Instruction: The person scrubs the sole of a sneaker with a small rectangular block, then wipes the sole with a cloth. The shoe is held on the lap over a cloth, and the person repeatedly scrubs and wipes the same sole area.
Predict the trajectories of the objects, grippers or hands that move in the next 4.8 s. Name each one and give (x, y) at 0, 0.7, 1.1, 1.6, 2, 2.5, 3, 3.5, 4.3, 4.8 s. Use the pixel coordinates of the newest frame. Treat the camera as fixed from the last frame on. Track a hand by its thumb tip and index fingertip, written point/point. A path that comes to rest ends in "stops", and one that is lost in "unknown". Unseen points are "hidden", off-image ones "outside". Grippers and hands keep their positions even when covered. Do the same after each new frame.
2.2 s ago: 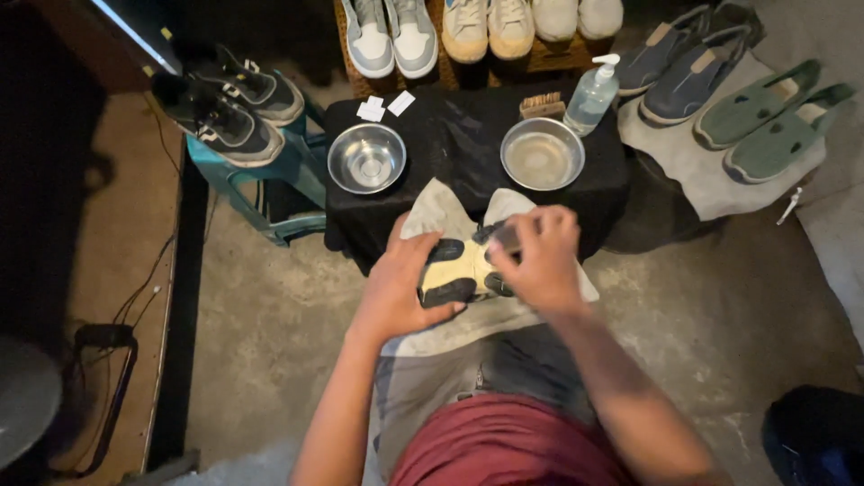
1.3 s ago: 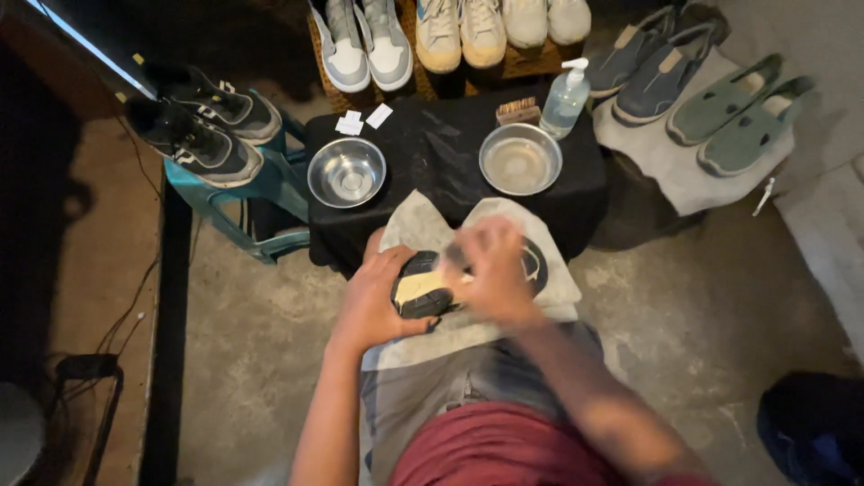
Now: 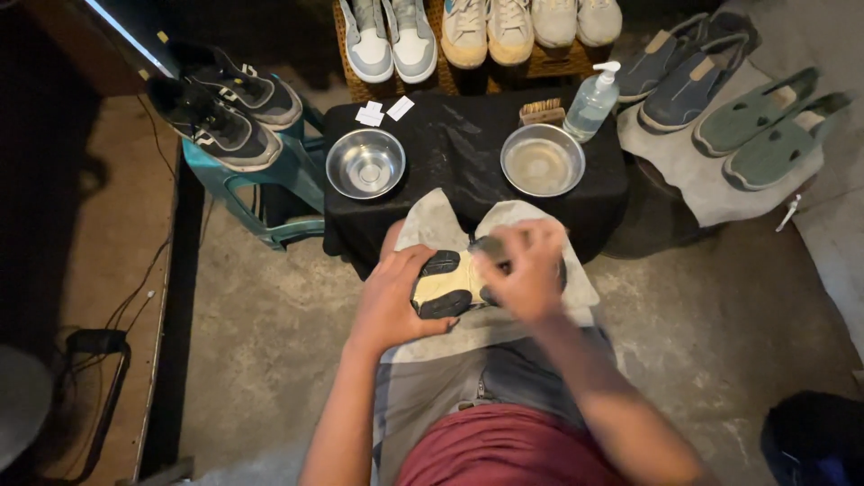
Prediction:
sneaker with black and cream sole: (473, 279) (473, 281) (471, 278) (468, 276) (473, 276) (470, 273) (471, 273) (465, 269) (475, 257) (457, 161)
rectangular wooden scrubbing block: (490, 250) (494, 230) (497, 225) (503, 222) (484, 251) (480, 253) (477, 238) (475, 251) (481, 254) (514, 171)
left hand: (454, 326)/(437, 251) (448, 329)/(414, 253) (447, 331)/(411, 254) (450, 323)/(409, 236) (453, 324)/(411, 238) (450, 319)/(412, 238) (451, 322)/(415, 246) (447, 317)/(420, 244) (444, 310)/(414, 269) (467, 226)/(423, 222)
right hand: (477, 257)/(494, 236) (468, 247)/(490, 219) (471, 245)/(491, 215) (485, 236)/(492, 205) (478, 267)/(479, 232) (479, 267)/(479, 237) (473, 252)/(476, 218) (471, 262)/(469, 231) (475, 312)/(461, 225) (494, 213)/(528, 139)

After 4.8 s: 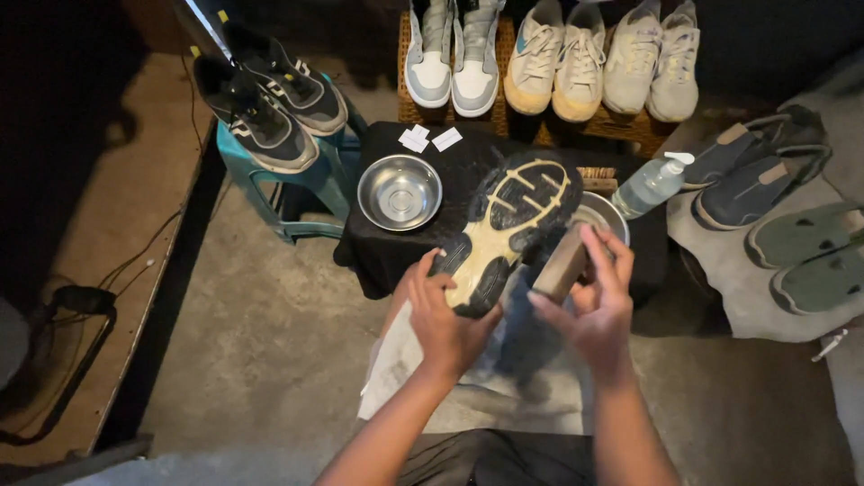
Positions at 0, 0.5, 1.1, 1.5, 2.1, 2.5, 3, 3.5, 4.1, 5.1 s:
sneaker with black and cream sole: (502, 232) (513, 236) (518, 247) (520, 258) (546, 282) (547, 290) (558, 293) (559, 295) (574, 315) (562, 316)
rectangular wooden scrubbing block: (563, 263) (543, 242) (575, 239) (588, 246) (528, 321) (528, 333) (543, 336) (546, 323) (630, 257) (611, 287)
left hand: (496, 301)/(452, 291) (517, 299)/(477, 295) (516, 306)/(472, 299) (514, 318)/(473, 310) (535, 363)/(486, 329) (530, 369)/(488, 328) (535, 386)/(483, 308) (537, 384)/(499, 314) (547, 382)/(517, 322) (548, 382)/(514, 317)
right hand: (531, 302)/(586, 232) (514, 271)/(539, 219) (537, 251)/(582, 217) (551, 258)/(601, 225) (507, 345)/(534, 297) (518, 356)/(547, 311) (519, 364)/(543, 315) (528, 354)/(539, 300) (591, 274)/(628, 239) (576, 295)/(610, 262)

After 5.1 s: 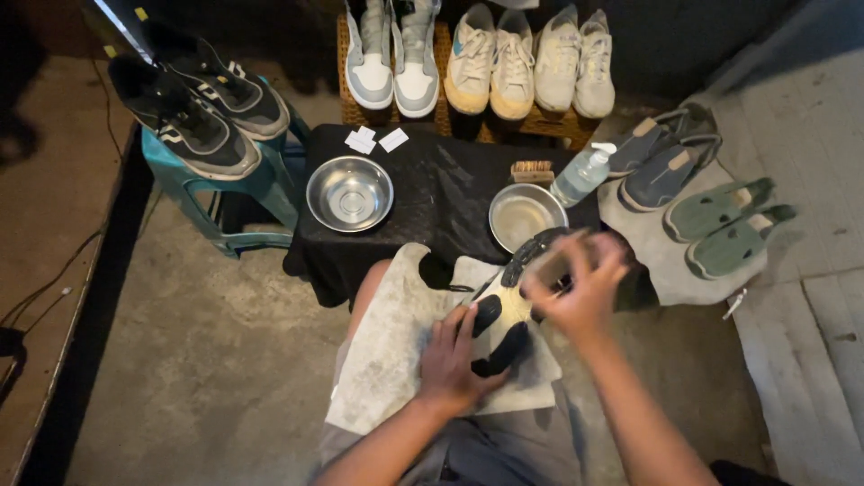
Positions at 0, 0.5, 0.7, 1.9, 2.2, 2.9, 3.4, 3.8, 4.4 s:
rectangular wooden scrubbing block: (558, 269) (533, 287) (567, 247) (531, 282) (578, 246) (504, 321) (547, 286) (551, 284) (512, 335)
left hand: (509, 364)/(473, 305) (505, 372)/(470, 306) (508, 373)/(476, 308) (509, 373)/(479, 308) (510, 372)/(481, 309) (507, 371)/(472, 305) (508, 364)/(471, 299) (505, 362)/(464, 305) (515, 376)/(470, 339)
right hand: (527, 279)/(555, 246) (506, 304)/(529, 256) (535, 265)/(565, 231) (503, 309)/(525, 265) (555, 252)/(586, 224) (508, 325)/(528, 279) (523, 302)/(545, 266) (517, 298)/(548, 263) (480, 367)/(507, 318)

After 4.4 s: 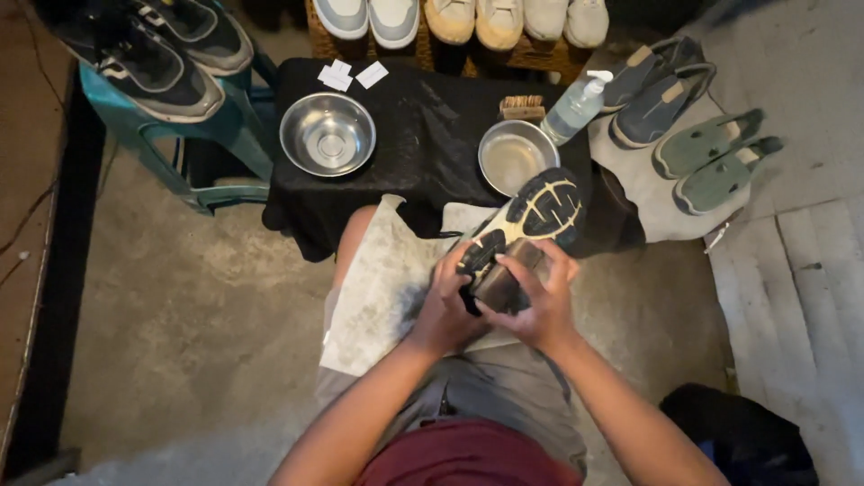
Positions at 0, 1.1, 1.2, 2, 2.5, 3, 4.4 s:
rectangular wooden scrubbing block: (506, 274) (540, 269) (540, 263) (510, 276) (555, 232) (505, 277) (502, 295)
left hand: (510, 313)/(465, 278) (523, 326)/(489, 255) (524, 329)/(496, 248) (476, 267)/(490, 242) (478, 267)/(491, 246) (471, 264)/(491, 249) (475, 266)/(497, 257)
right hand: (474, 307)/(501, 257) (526, 276)/(544, 249) (528, 267)/(540, 241) (482, 302)/(510, 260) (530, 238)/(564, 215) (471, 302)/(508, 261) (465, 321)/(506, 277)

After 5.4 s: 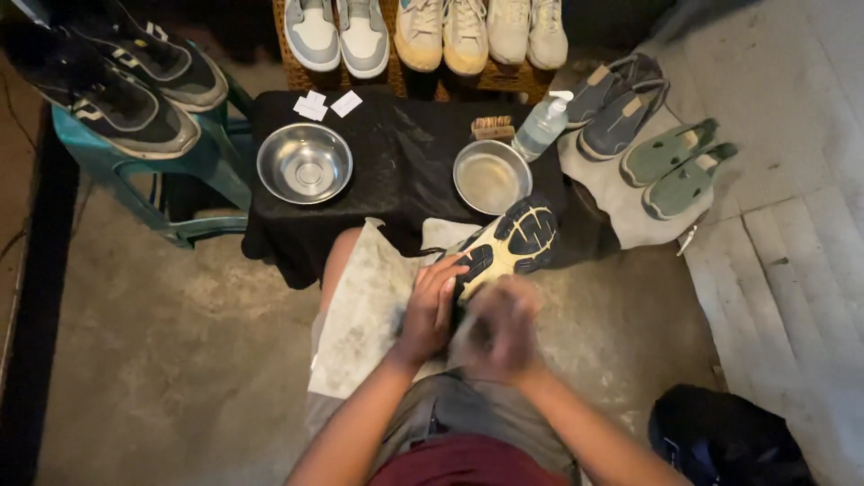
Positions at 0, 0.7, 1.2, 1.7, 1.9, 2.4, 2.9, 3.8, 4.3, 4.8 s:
sneaker with black and cream sole: (499, 252) (498, 251) (504, 263) (490, 255) (484, 254) (467, 235) (400, 207) (384, 204) (397, 204) (410, 228)
rectangular wooden scrubbing block: (483, 320) (503, 270) (561, 218) (527, 221) (530, 222) (517, 211) (438, 129) (393, 141) (388, 133) (388, 133)
left hand: (449, 281)/(469, 268) (450, 278)/(469, 267) (460, 289)/(475, 277) (495, 322)/(457, 279) (486, 314)/(453, 269) (473, 301)/(448, 237) (427, 251)/(376, 211) (409, 224)/(363, 197) (426, 252)/(350, 198) (439, 279)/(370, 218)
right hand: (488, 278)/(523, 251) (472, 296)/(498, 253) (539, 217)/(572, 198) (508, 226)/(540, 200) (508, 232)/(541, 202) (493, 245)/(499, 183) (412, 146)/(435, 71) (373, 132)/(378, 79) (445, 261)/(453, 220) (455, 273)/(474, 227)

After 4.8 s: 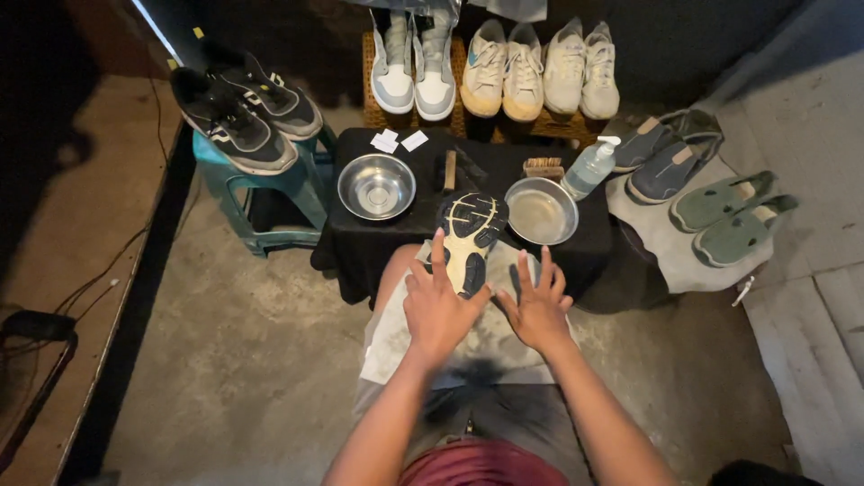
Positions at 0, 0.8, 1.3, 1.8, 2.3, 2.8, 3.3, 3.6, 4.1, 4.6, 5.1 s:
sneaker with black and cream sole: (467, 243) (521, 286) (513, 329) (509, 321) (520, 311) (519, 306) (527, 297) (527, 303) (531, 299) (520, 302) (526, 303)
stained white cloth: (475, 337) (546, 332) (525, 336) (522, 337) (523, 337) (529, 341) (522, 356) (547, 342) (540, 319) (536, 338) (521, 343)
left hand: (488, 291)/(434, 231) (525, 345)/(502, 259) (509, 343)/(511, 292) (504, 342)/(494, 278) (492, 342)/(500, 284) (516, 360)/(488, 272) (510, 356)/(484, 278) (518, 366)/(481, 280) (515, 362)/(483, 274) (512, 357)/(481, 274) (507, 357)/(453, 272)
right hand: (501, 295)/(522, 255) (613, 265)/(665, 227) (532, 300)/(543, 263) (511, 316)/(524, 288) (509, 302)/(504, 284) (534, 330)/(529, 322) (513, 327)/(512, 324) (563, 293)/(562, 292) (498, 331)/(507, 302) (522, 280)/(537, 262) (514, 305)/(523, 302)

